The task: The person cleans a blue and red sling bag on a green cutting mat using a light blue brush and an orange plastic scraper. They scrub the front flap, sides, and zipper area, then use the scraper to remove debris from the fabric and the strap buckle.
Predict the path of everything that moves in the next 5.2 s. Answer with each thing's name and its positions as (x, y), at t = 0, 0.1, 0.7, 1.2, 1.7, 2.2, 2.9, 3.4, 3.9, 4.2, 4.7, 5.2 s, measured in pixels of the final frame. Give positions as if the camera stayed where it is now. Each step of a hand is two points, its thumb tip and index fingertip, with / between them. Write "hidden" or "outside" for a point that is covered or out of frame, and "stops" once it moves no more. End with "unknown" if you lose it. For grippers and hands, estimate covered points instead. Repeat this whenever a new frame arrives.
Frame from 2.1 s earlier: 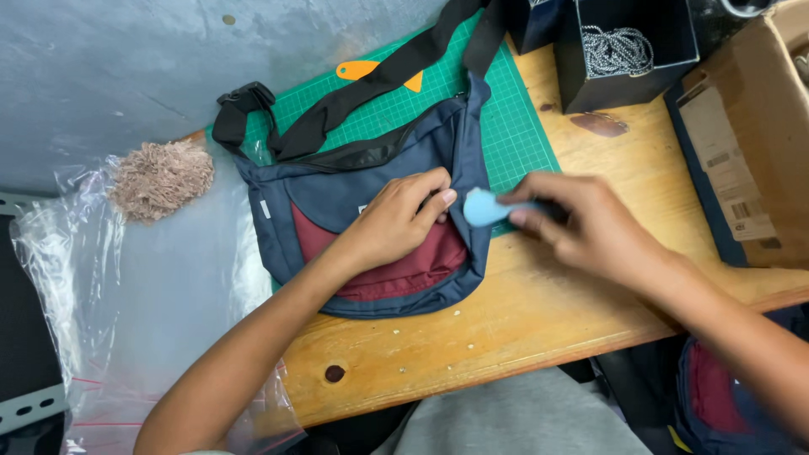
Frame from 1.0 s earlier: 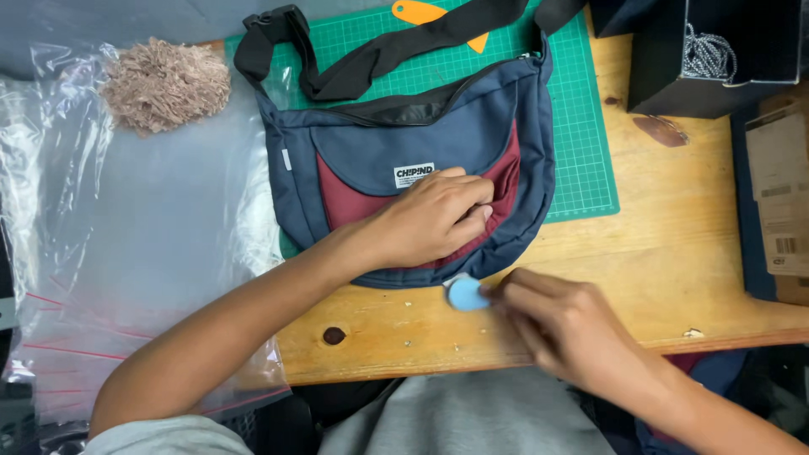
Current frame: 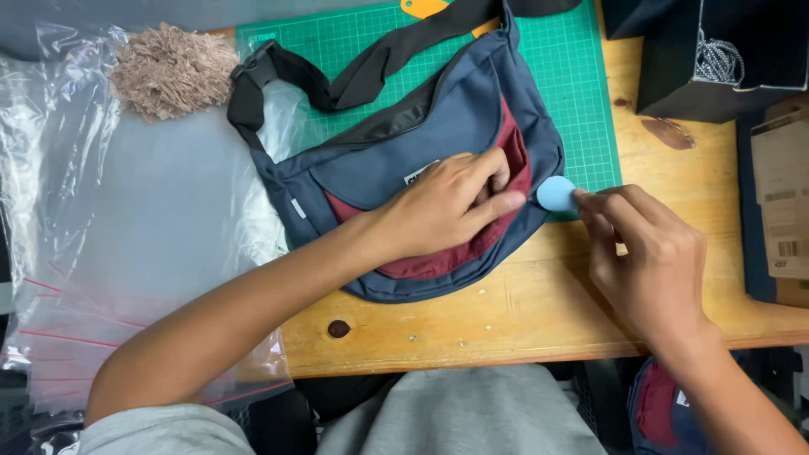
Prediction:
blue and red sling bag: (423, 179) (426, 178) (429, 180) (429, 179) (437, 176) (436, 176) (421, 198) (411, 193) (416, 194) (454, 191) (441, 169) (441, 159)
light blue brush: (573, 198) (585, 197) (553, 231) (531, 252) (436, 286) (370, 303) (302, 160) (352, 161) (395, 81) (575, 43) (576, 32) (618, 60)
left hand: (520, 203)/(489, 193) (515, 248)/(474, 214) (481, 236)/(453, 238) (487, 240)/(460, 239) (497, 229)/(471, 228) (480, 229)/(460, 234) (410, 336)/(383, 278) (404, 338)/(379, 280) (399, 346)/(379, 289) (276, 262)/(280, 278) (268, 107)/(243, 143) (258, 141)/(253, 146)
right hand: (598, 204)/(581, 207) (604, 204)/(591, 201) (568, 249)/(557, 256) (545, 261)/(529, 258) (454, 302)/(435, 284) (405, 310)/(377, 305) (329, 163)/(304, 169) (387, 164)/(357, 169) (414, 98)/(393, 87) (541, 66)/(556, 23) (557, 51)/outside (600, 42)/(626, 4)

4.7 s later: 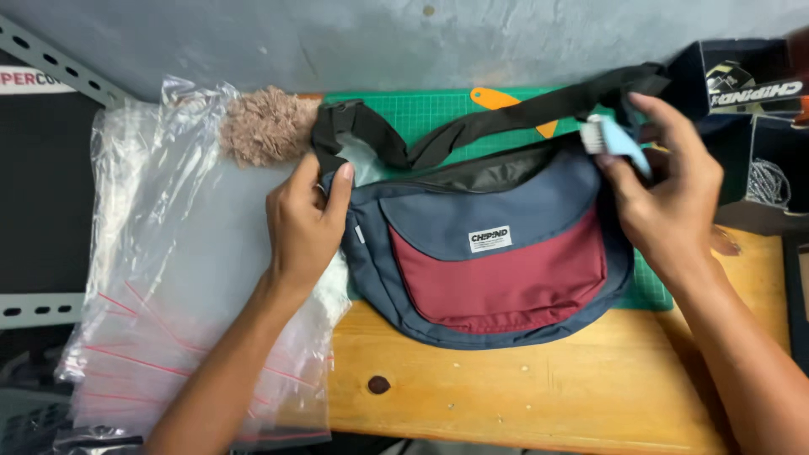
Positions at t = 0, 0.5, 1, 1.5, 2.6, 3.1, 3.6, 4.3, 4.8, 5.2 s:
blue and red sling bag: (490, 244) (492, 236) (462, 302) (504, 306) (497, 288) (502, 288) (505, 288) (500, 289) (512, 291) (516, 295)
light blue brush: (623, 144) (665, 171) (616, 226) (479, 194) (416, 185) (454, 132) (439, 156) (431, 197) (512, 195) (512, 195)
left hand: (345, 171)/(318, 198) (335, 200)/(326, 202) (354, 203)/(352, 157) (373, 246)/(395, 202) (371, 255)/(369, 179) (374, 246)/(379, 189) (371, 245)/(381, 192) (372, 256)/(400, 203) (374, 263)/(402, 198) (379, 261)/(403, 193)
right hand: (604, 156)/(632, 102) (643, 153)/(669, 127) (612, 241)/(593, 215) (471, 208)/(452, 191) (413, 185)/(402, 175) (449, 150)/(438, 136) (441, 157)/(428, 143) (423, 211)/(409, 195) (542, 167)/(530, 153) (568, 131)/(562, 124)

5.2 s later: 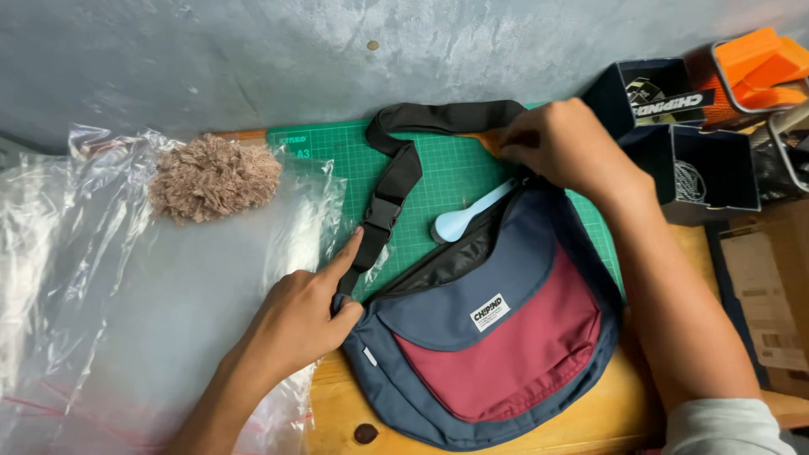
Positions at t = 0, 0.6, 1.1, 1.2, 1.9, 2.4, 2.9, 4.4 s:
blue and red sling bag: (490, 316) (484, 315) (485, 316) (483, 317) (473, 327) stops
orange plastic scraper: (493, 140) (461, 136) (457, 160) (454, 163) (380, 168) (377, 171) (387, 166) (402, 167)
left hand: (346, 302)/(362, 226) (355, 287)/(362, 227) (346, 289)/(362, 228) (347, 291)/(363, 223) (341, 300)/(381, 235) stops
right hand: (514, 148)/(507, 141) (484, 156)/(475, 134) (481, 173)/(488, 162) (480, 180)/(482, 174) (392, 194)/(395, 180) (391, 198)/(390, 184) (398, 198)/(403, 185) (409, 195)/(418, 186)

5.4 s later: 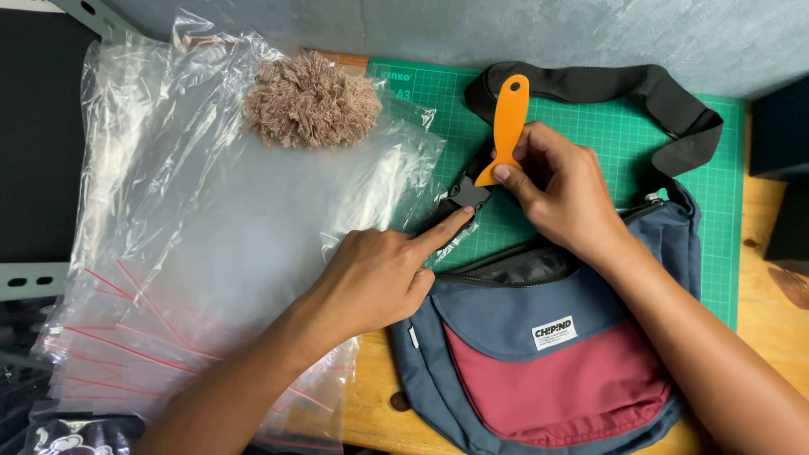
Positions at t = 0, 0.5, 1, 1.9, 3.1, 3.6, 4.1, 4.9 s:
light blue brush: hidden hidden hidden hidden hidden (584, 217) (586, 211) (513, 209)
orange plastic scraper: (508, 131) (506, 134) (522, 144) (535, 152) (533, 153) (569, 119) (582, 126) (582, 126)
right hand: (498, 169)/(515, 163) (500, 168)/(514, 163) (494, 174)/(515, 167) (509, 179)/(508, 163) (505, 175)/(506, 163) (541, 159)/(545, 151) (591, 229)/(582, 189) (518, 227)/(510, 201)

